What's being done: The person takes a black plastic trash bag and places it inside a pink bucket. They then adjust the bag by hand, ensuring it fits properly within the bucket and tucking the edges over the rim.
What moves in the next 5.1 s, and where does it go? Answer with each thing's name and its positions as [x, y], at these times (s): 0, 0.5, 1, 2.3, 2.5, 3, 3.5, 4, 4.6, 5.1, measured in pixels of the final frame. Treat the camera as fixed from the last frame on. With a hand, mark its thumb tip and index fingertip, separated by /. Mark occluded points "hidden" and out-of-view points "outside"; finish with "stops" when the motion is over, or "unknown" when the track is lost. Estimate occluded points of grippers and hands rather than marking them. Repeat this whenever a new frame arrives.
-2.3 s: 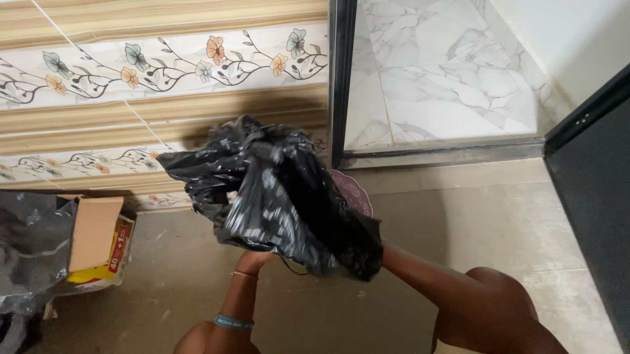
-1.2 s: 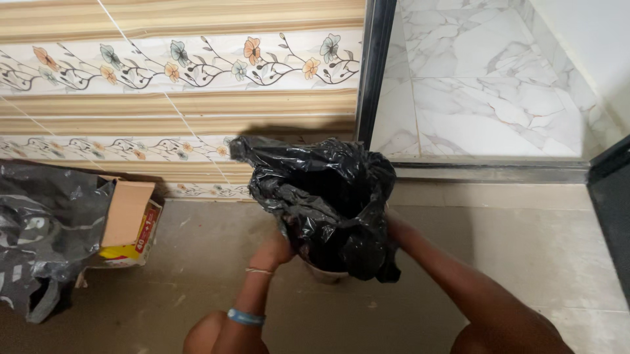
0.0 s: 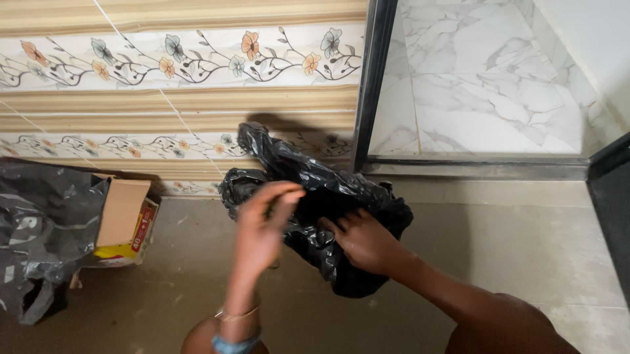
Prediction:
black plastic trash bag: [317, 211] [325, 206] [324, 206] [325, 205] [323, 207] [322, 213] [329, 219] [333, 216] [327, 216] [330, 225]
left hand: [288, 199]/[291, 192] [323, 220]/[339, 181] [332, 220]/[318, 175] [333, 195]/[338, 169] [315, 201]/[319, 162] [317, 204]/[306, 179] [313, 176]/[307, 180] [313, 180]/[298, 184] [305, 195]/[318, 155] [302, 202]/[296, 163]
right hand: [347, 245]/[326, 219] [352, 211]/[353, 203] [370, 200]/[357, 180] [342, 205]/[339, 176] [345, 197]/[334, 174] [353, 207]/[342, 172] [356, 175]/[354, 174] [359, 169]/[364, 168] [349, 187]/[357, 163] [346, 193]/[355, 181]

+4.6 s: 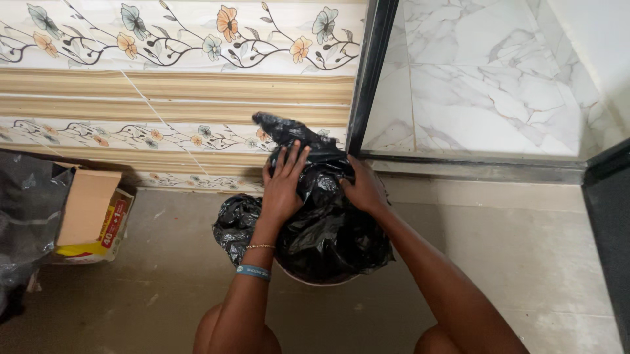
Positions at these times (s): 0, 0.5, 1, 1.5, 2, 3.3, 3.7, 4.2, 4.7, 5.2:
black plastic trash bag: [317, 211] [320, 220] [322, 222] [317, 220] [314, 218] [314, 229] [320, 229] [331, 226] stops
left hand: [294, 189]/[309, 147] [291, 195]/[286, 153] [305, 175]/[295, 187] [309, 177]/[296, 167] [341, 269]/[342, 222] [329, 300]/[320, 284] [313, 329]/[308, 304] [291, 304]/[308, 287] [294, 316]/[290, 297] [278, 237]/[282, 221]
right hand: [341, 180]/[351, 154] [337, 187]/[348, 173] [340, 180]/[350, 175] [369, 187]/[361, 181] [391, 217]/[388, 211] [380, 261]/[376, 256] [393, 281]/[385, 274] [380, 295]/[389, 296] [377, 299]/[384, 302] [313, 249]/[307, 230]

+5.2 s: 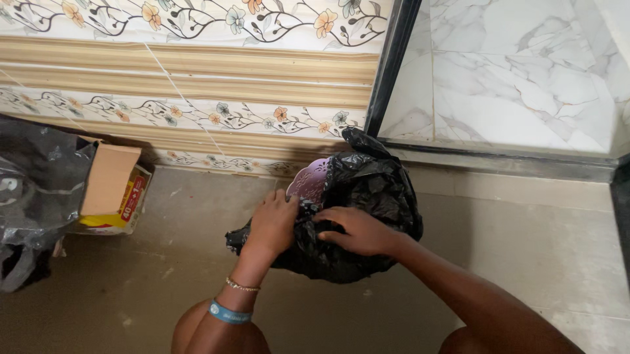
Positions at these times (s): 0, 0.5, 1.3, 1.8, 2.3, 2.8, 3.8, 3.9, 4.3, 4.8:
left hand: [288, 225]/[293, 209] [298, 189]/[295, 186] [297, 196]/[288, 199] [301, 196]/[289, 190] [296, 202]/[300, 198] [306, 203]/[307, 196] [297, 195]/[299, 194] [296, 196]/[297, 195] [292, 202]/[290, 198] [284, 210]/[281, 203]
right hand: [323, 238]/[318, 220] [313, 269]/[312, 235] [367, 277]/[364, 264] [339, 235]/[338, 226] [308, 200]/[311, 190] [314, 196]/[313, 199] [319, 210]/[316, 214] [318, 208]/[317, 214] [315, 221]/[311, 218] [316, 216]/[313, 212]

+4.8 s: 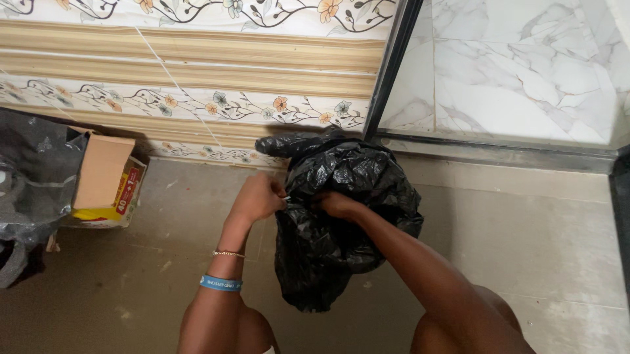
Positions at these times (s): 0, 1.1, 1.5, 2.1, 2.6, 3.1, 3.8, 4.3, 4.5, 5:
left hand: [282, 202]/[279, 195] [295, 193]/[295, 185] [294, 189]/[298, 177] [302, 181]/[293, 183] [296, 168]/[282, 165] [302, 164]/[294, 162] [288, 155]/[284, 159] [319, 160]/[310, 145] [316, 167]/[310, 152] [306, 168]/[305, 159]
right hand: [314, 207]/[311, 203] [319, 203]/[322, 202] [318, 195]/[319, 195] [315, 195]/[315, 196] [322, 198]/[320, 191] [379, 155]/[386, 143] [392, 149]/[395, 148] [363, 160]/[374, 147] [365, 164]/[375, 153] [374, 170]/[377, 161]

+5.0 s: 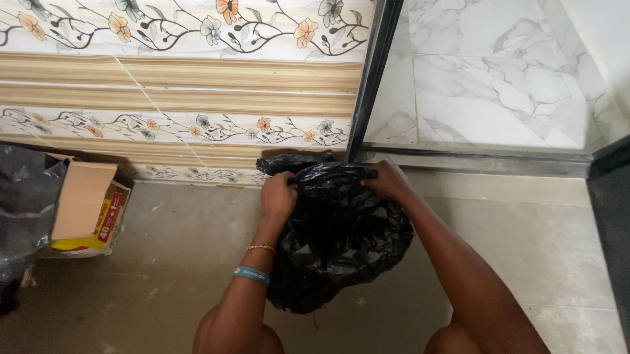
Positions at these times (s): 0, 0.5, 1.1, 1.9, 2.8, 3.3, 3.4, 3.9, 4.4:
black plastic trash bag: [337, 228] [337, 224] [326, 229] [329, 229] [337, 243] [335, 257] [335, 256] [337, 249] [337, 255]
left hand: [294, 185]/[293, 176] [294, 179]/[294, 169] [309, 169]/[310, 165] [302, 167]/[300, 170] [292, 200]/[282, 194] [306, 192]/[299, 190] [308, 191]/[303, 189] [300, 188]/[297, 189] [305, 189]/[302, 184]
right hand: [362, 184]/[364, 175] [358, 178]/[361, 162] [338, 165]/[340, 164] [352, 184]/[362, 179] [366, 179]/[365, 173] [339, 181]/[340, 174] [340, 177]/[342, 173] [378, 168]/[382, 168] [352, 176]/[357, 174]

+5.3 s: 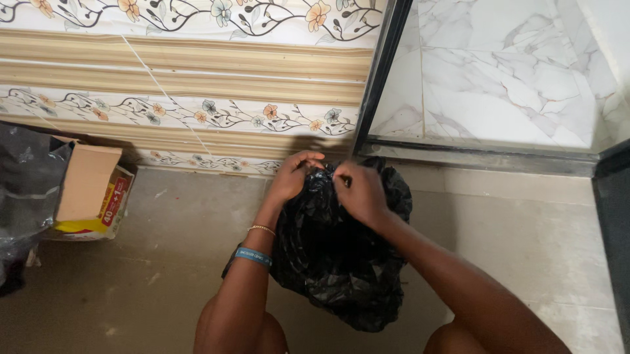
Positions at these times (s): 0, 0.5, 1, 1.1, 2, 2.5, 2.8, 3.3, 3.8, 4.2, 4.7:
left hand: [309, 168]/[322, 159] [311, 171]/[317, 172] [308, 166]/[311, 168] [307, 164]/[309, 163] [311, 164]/[310, 154] [312, 162]/[309, 148] [321, 181]/[305, 173] [301, 202]/[295, 192] [314, 189]/[300, 180] [304, 190]/[302, 179] [303, 190]/[302, 183]
right hand: [333, 180]/[339, 180] [322, 200]/[333, 199] [326, 207]/[320, 202] [328, 208]/[316, 201] [328, 189]/[330, 199] [334, 186]/[336, 194] [331, 188]/[338, 200] [336, 178]/[342, 189] [332, 194]/[339, 190] [329, 237]/[311, 216] [327, 241]/[310, 232]

